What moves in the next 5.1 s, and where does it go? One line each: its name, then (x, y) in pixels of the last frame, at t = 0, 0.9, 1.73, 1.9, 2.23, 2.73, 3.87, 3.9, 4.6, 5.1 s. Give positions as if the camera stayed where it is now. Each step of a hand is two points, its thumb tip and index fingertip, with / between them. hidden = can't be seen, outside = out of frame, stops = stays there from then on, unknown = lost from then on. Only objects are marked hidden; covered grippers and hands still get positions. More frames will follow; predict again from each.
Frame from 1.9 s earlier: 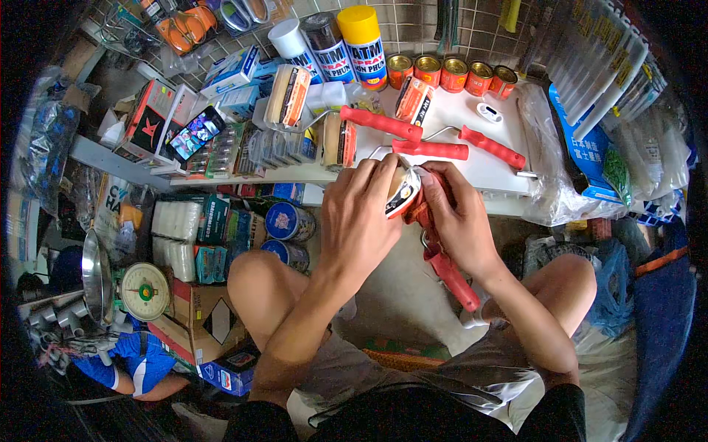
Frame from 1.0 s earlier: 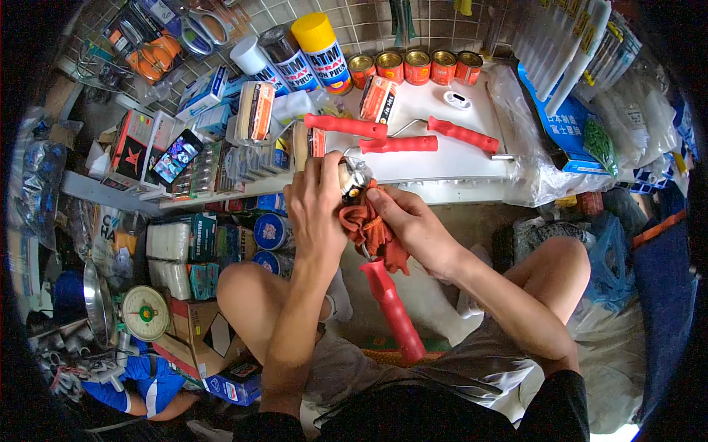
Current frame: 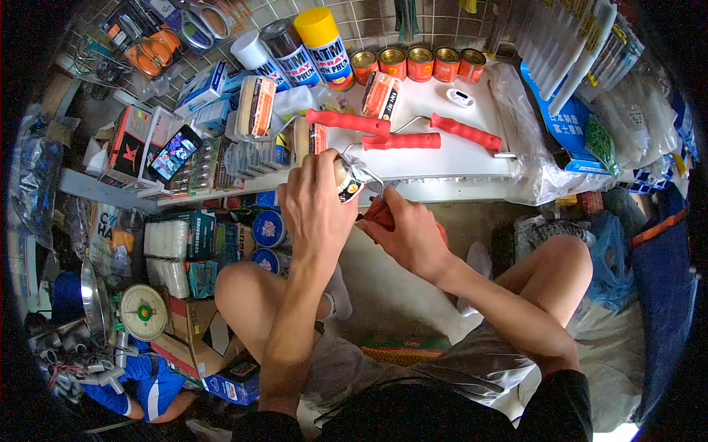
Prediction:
paint roller with red handle and wrapped head: (374, 197) (401, 226) (411, 237) (395, 222) (387, 230) (392, 210) (351, 222) (352, 220) stops
orange cloth: (379, 213) (412, 248) (425, 280) (403, 266) (400, 271) (383, 232) (387, 242) (387, 243) (389, 231) (382, 235)
left hand: (352, 182)/(335, 155) (389, 206)/(372, 163) (403, 210)/(364, 161) (394, 206)/(350, 156) (389, 203)/(334, 161) (371, 189)/(348, 150) (323, 178)/(292, 147) (325, 179)/(295, 147) (328, 189)/(307, 157) (326, 189)/(309, 159)
right hand: (371, 221)/(388, 214) (406, 192)/(388, 222) (423, 231)/(396, 254) (416, 206)/(390, 235) (402, 224)/(366, 231) (374, 236)/(376, 233) (381, 258)/(370, 253) (380, 258)/(370, 254) (376, 243)/(378, 248) (376, 255)/(381, 261)

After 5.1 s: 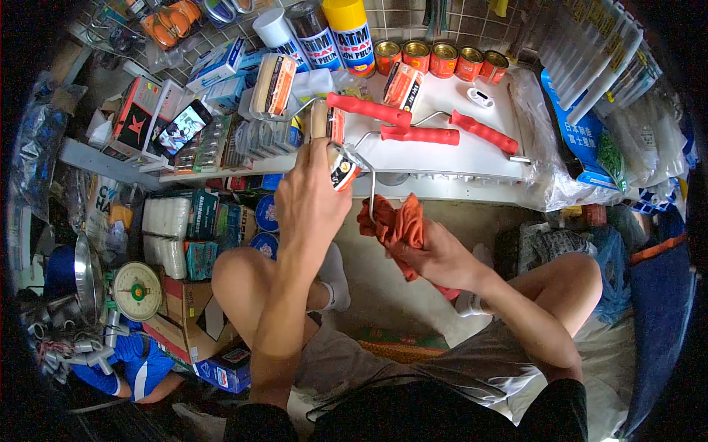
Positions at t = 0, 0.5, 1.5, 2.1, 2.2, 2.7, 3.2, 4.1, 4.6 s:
paint roller with red handle and wrapped head: (372, 208) (368, 212) (376, 211) (371, 205) (367, 207) (367, 201) (361, 199) (356, 217) (370, 205)
orange cloth: (397, 227) (395, 237) (403, 233) (397, 227) (395, 231) (403, 219) (399, 219) (392, 272) (404, 236)
left hand: (341, 175)/(327, 142) (345, 169)/(329, 144) (351, 171)/(336, 145) (346, 167)/(327, 137) (342, 164)/(323, 135) (336, 159)/(312, 131) (331, 153)/(306, 124) (324, 146)/(277, 119) (343, 161)/(322, 125)
right hand: (389, 247)/(393, 253) (397, 255)/(388, 253) (395, 253)/(389, 245) (388, 244)/(395, 246) (386, 248)/(388, 246) (392, 244)/(399, 235) (393, 242)/(399, 234) (418, 242)/(388, 272) (392, 268)/(386, 244)

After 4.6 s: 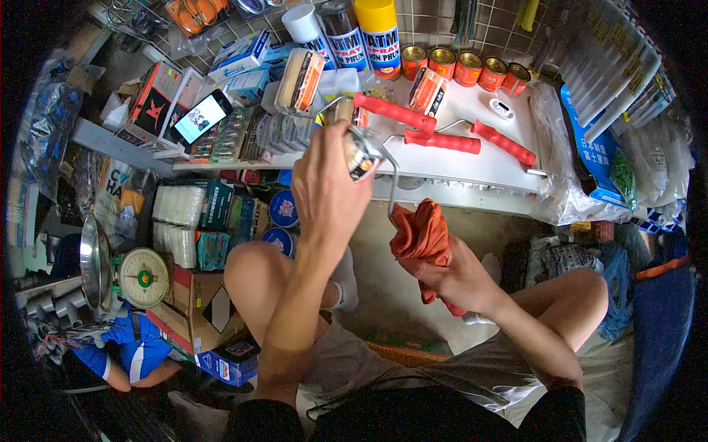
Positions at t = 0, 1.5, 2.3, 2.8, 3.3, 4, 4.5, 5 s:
paint roller with red handle and wrapped head: (392, 208) (386, 200) (362, 210) (371, 225) (421, 206) (383, 208) (394, 226) (394, 223)
orange cloth: (423, 241) (462, 189) (407, 255) (411, 300) (471, 223) (431, 262) (441, 287) (429, 278)
left hand: (367, 162)/(350, 125) (330, 144)/(280, 114) (334, 147)/(301, 115) (356, 155)/(329, 119) (387, 175)/(363, 140) (357, 146)/(330, 118) (373, 168)/(347, 137) (374, 163)/(348, 130)
right hand: (409, 271)/(404, 247) (483, 178)/(462, 167) (409, 290)/(404, 228) (395, 282)/(378, 286) (429, 229)/(447, 219) (413, 267)/(425, 268) (409, 285)/(416, 286) (406, 275)/(407, 273)

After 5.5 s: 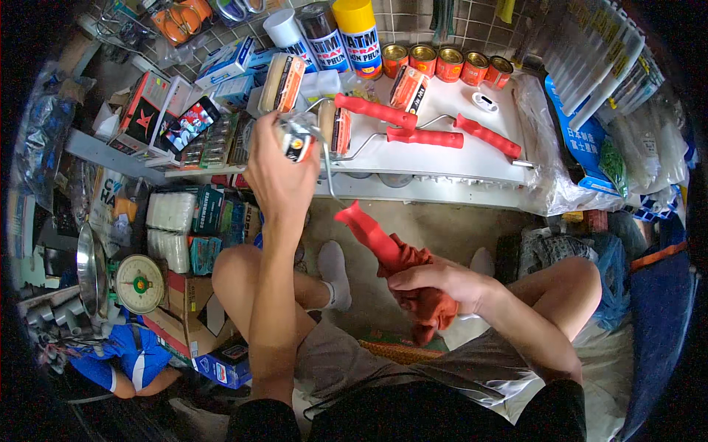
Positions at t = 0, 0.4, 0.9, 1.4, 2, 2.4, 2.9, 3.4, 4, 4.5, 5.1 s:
paint roller with red handle and wrapped head: (335, 199) (366, 232) (361, 199) (384, 224) (363, 214) (378, 210) (357, 205) (371, 215) (403, 205) (351, 210) (383, 204)
orange cloth: (420, 290) (414, 295) (414, 236) (421, 279) (398, 252) (404, 232) (402, 247) (401, 253) (443, 224) (419, 292) (432, 230)
left hand: (312, 139)/(283, 114) (346, 155)/(299, 134) (337, 151)/(317, 126) (362, 163)/(334, 133) (341, 158)/(320, 130) (351, 160)/(330, 129) (336, 150)/(311, 121) (352, 154)/(327, 125) (371, 168)/(348, 138) (330, 137)/(296, 107) (349, 166)/(328, 135)
right hand: (392, 284)/(384, 279) (393, 245)/(378, 279) (387, 248)/(418, 238) (398, 228)/(401, 271) (390, 260)/(382, 230) (400, 244)/(400, 230) (399, 264)/(399, 253) (390, 248)/(387, 263) (413, 237)/(425, 220) (406, 274)/(397, 297) (409, 246)/(422, 229)

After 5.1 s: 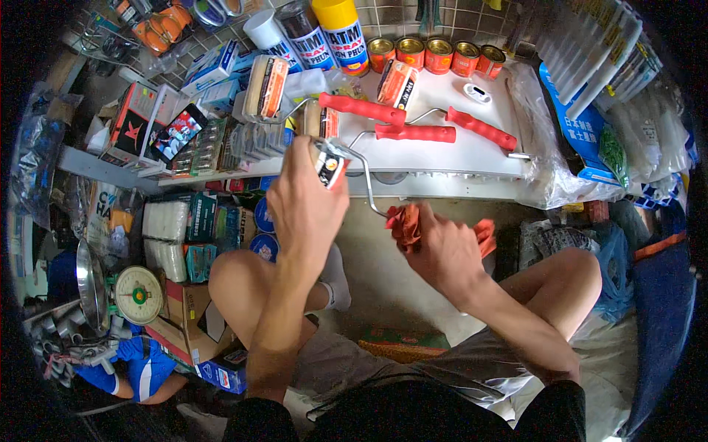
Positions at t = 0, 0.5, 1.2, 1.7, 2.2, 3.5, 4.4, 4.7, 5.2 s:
paint roller with red handle and wrapped head: (373, 207) (360, 227) (395, 216) (369, 225) (390, 210) (416, 216) (385, 213) (405, 232) (420, 227)
orange cloth: (426, 230) (410, 295) (439, 240) (430, 308) (459, 230) (468, 227) (423, 252) (449, 280) (470, 236)
left hand: (336, 169)/(311, 138) (341, 159)/(310, 126) (361, 182)/(341, 156) (349, 156)/(318, 127) (358, 183)/(340, 161) (347, 178)/(386, 180) (357, 165)/(347, 143) (370, 193)/(349, 164) (351, 168)/(395, 199)
right hand: (403, 248)/(415, 230) (390, 276)/(381, 296) (418, 250)/(431, 231) (412, 281)/(404, 304) (448, 238)/(455, 217) (459, 234)/(464, 214) (403, 270)/(395, 254) (430, 281)/(421, 256) (441, 246)/(445, 219)

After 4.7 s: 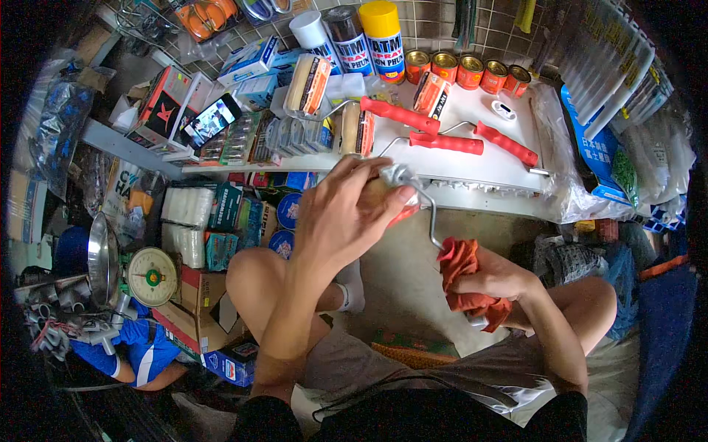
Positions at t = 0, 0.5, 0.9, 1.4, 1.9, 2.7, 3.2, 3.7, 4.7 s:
paint roller with red handle and wrapped head: (433, 232) (446, 230) (434, 270) (421, 223) (441, 223) (390, 197) (372, 213) (344, 205) (435, 116)
orange cloth: (469, 282) (489, 242) (455, 320) (442, 300) (477, 248) (451, 256) (442, 284) (436, 281) (514, 179)
left hand: (407, 191)/(385, 164) (387, 167)/(424, 201) (439, 252)/(426, 199) (386, 177)/(394, 190) (417, 214)/(413, 170) (359, 159)/(347, 118) (346, 171)/(325, 135) (324, 162)/(300, 127) (404, 92)/(381, 55)
right hand: (452, 282)/(443, 258) (462, 251)/(467, 225) (434, 312)/(425, 307) (426, 296)/(423, 283) (460, 261)/(466, 234) (443, 275)/(438, 255) (433, 282)/(430, 269) (446, 247)/(424, 264) (511, 191)/(523, 187)

